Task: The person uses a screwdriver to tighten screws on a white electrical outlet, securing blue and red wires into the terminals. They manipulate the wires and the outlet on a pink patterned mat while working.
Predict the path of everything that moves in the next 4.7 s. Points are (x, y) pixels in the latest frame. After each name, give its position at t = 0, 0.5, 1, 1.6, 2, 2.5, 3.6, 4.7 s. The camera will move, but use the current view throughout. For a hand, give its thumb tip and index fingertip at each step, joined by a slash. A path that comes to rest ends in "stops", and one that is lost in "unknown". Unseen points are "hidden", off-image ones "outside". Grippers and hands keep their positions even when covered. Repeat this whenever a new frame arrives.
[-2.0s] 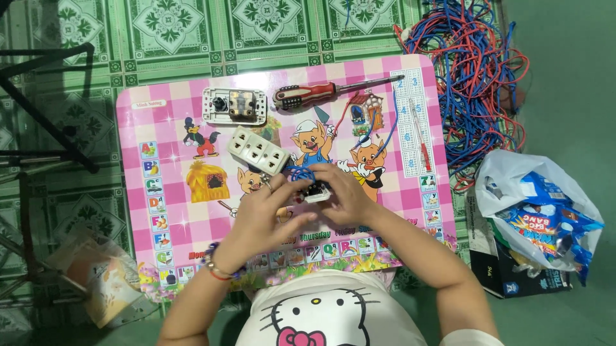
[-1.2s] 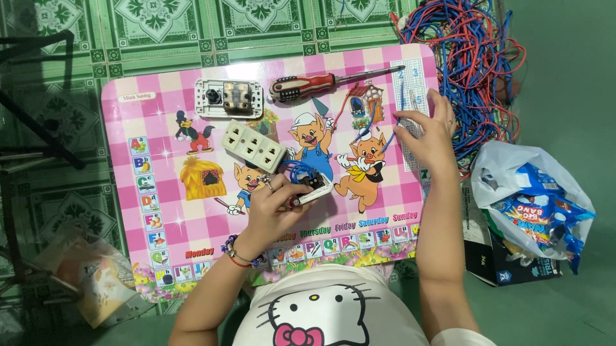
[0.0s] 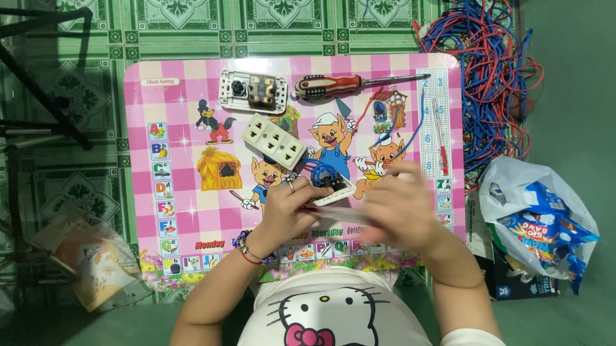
clear tester screwdriver with red cap: (348, 217) (368, 185) (420, 176) (427, 180) (425, 180) (424, 180) (428, 180) (429, 179)
right hand: (348, 242)/(364, 215) (359, 187)/(370, 176) (378, 168)/(381, 170) (406, 154)/(405, 171) (403, 155)/(401, 171) (403, 155)/(402, 170) (406, 157)/(406, 171) (406, 159)/(408, 177)

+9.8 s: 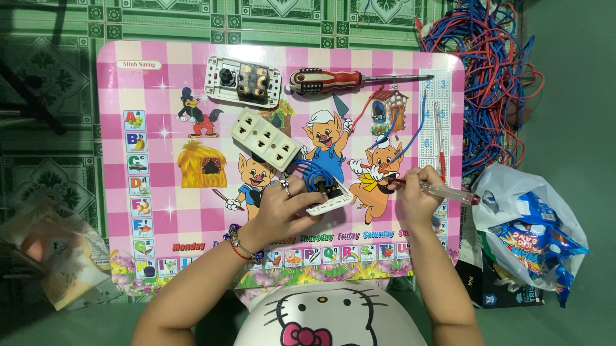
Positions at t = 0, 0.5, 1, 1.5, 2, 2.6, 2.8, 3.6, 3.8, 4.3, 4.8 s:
clear tester screwdriver with red cap: (437, 189) (433, 191) (427, 192) (421, 191) (415, 189) (420, 191) (421, 191) (420, 191) (420, 191) (424, 192) (426, 192)
right hand: (409, 170)/(416, 190) (406, 174)/(415, 192) (401, 173)/(409, 193) (392, 170)/(397, 190) (387, 169)/(390, 182) (391, 170)/(394, 186) (393, 170)/(396, 187) (393, 166)/(396, 183) (393, 164)/(395, 181) (398, 166)/(400, 184) (399, 169)/(403, 188)

